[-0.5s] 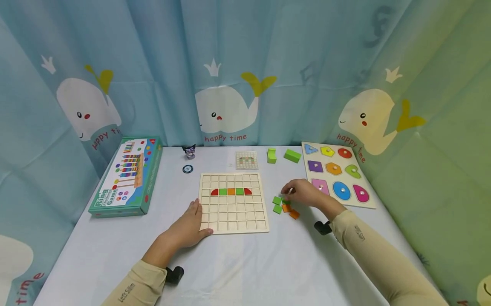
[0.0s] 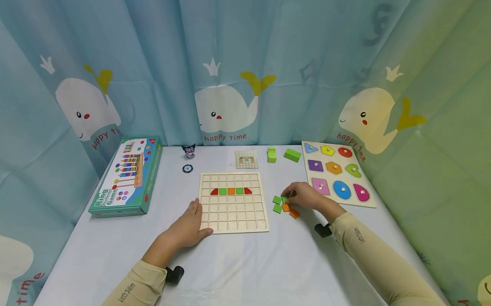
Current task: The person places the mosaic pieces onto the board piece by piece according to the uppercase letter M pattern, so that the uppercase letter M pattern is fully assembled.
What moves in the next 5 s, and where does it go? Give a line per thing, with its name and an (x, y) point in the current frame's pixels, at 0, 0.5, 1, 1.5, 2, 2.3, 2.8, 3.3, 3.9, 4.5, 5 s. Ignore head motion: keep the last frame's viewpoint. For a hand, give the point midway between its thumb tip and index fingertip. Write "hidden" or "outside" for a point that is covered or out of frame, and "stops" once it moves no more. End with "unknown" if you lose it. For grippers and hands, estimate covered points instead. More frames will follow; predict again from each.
green square mosaic tile: (285, 200) (285, 199) (282, 196) (274, 191) (262, 187) (254, 186) (243, 187) (230, 191) (219, 195) (213, 199) (213, 200)
right hand: (293, 199) (294, 199) (293, 193) (283, 188) (271, 185) (264, 185) (253, 185) (241, 188) (229, 192) (222, 197) (223, 198)

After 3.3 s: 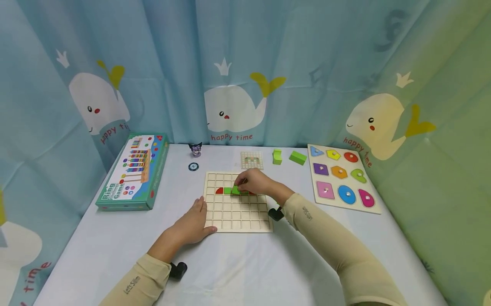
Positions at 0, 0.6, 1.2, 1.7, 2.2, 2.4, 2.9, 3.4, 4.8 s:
green square mosaic tile: (236, 190) (224, 194) (218, 198) stops
right hand: (246, 188) (234, 192) (227, 196) (228, 197) (242, 192) (253, 190) (277, 196) (295, 206) (307, 215)

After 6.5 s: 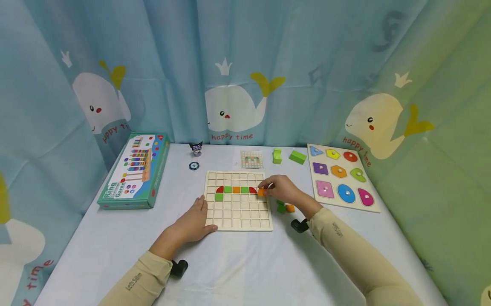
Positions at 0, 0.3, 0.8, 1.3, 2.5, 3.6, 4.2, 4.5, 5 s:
orange square mosaic tile: (261, 193) (253, 193) (242, 194) (232, 197) (218, 205) stops
right hand: (271, 191) (264, 191) (251, 193) (241, 195) (227, 203) (245, 196) (269, 192) (279, 193) (289, 198)

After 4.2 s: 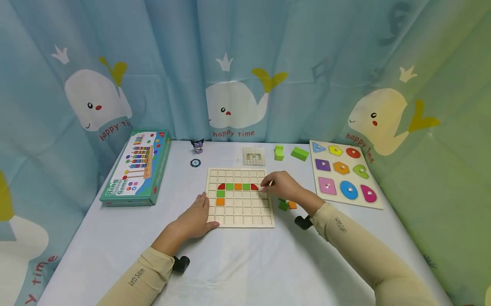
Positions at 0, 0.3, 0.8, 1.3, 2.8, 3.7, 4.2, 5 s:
green square mosaic tile: (283, 197) (283, 197) (283, 196) (283, 197) (266, 190) (244, 192) (238, 194) (237, 194)
right hand: (271, 189) (280, 190) (291, 195) (292, 196) (275, 188) (254, 190) (247, 192) (249, 191)

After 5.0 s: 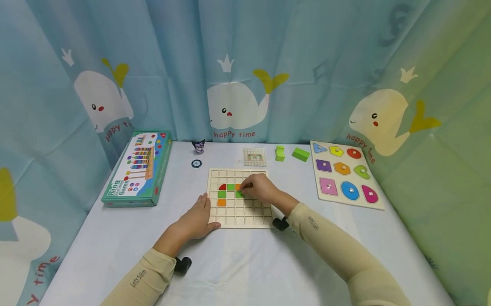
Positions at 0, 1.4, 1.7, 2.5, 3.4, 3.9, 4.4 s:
green square mosaic tile: hidden (284, 205) (284, 205) (282, 204) (267, 195) (258, 194) (256, 195)
right hand: (251, 191) (290, 206) (290, 206) (290, 204) (275, 191) (267, 192) (264, 193)

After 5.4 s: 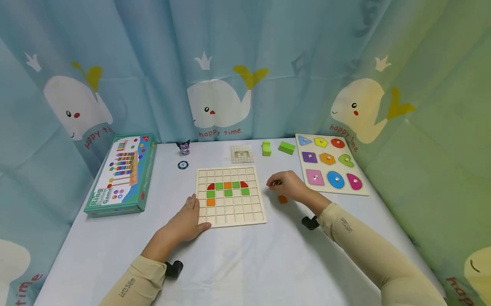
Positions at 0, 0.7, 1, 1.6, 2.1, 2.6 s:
orange square mosaic tile: (282, 199) (282, 199) (282, 198) (275, 196) (259, 195) (248, 198)
right hand: (278, 188) (289, 198) (289, 199) (284, 195) (268, 194) (257, 196)

